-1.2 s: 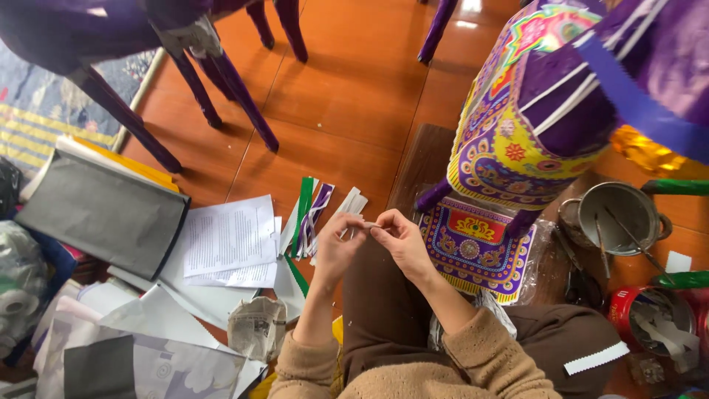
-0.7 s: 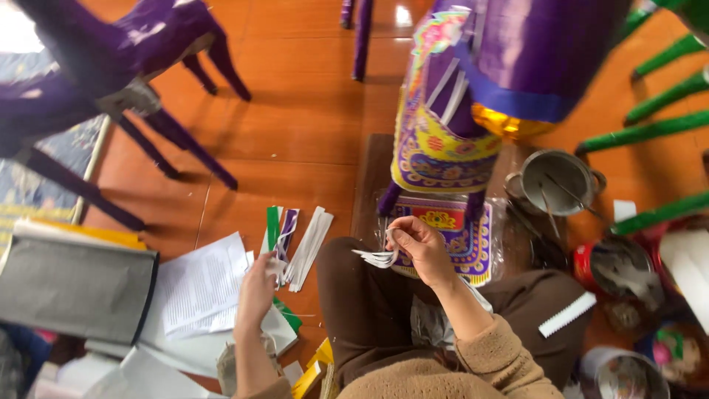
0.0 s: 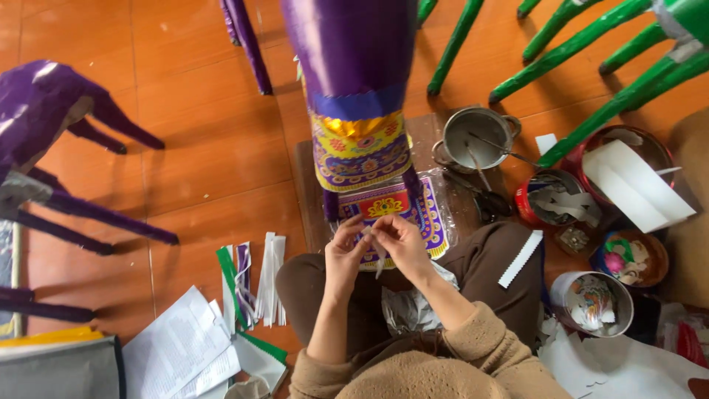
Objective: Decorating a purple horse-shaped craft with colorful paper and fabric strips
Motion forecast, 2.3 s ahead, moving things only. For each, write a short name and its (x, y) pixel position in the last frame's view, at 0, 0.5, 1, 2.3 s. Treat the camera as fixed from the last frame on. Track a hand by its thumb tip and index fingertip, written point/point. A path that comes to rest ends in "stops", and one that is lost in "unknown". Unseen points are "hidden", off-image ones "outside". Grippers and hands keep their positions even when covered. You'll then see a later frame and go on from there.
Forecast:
bunch of thin white paper strips: (377, 246) (367, 228) (363, 240) (388, 236)
single white paper strip: hidden (468, 198) (460, 189) (491, 183)
left hand: (371, 238)/(365, 228) (348, 228)/(348, 223) (362, 227)/(361, 227) (398, 216)/(398, 200)
right hand: (372, 232)/(371, 228) (455, 147)/(453, 141) (447, 143)/(451, 144) (414, 213)/(401, 212)

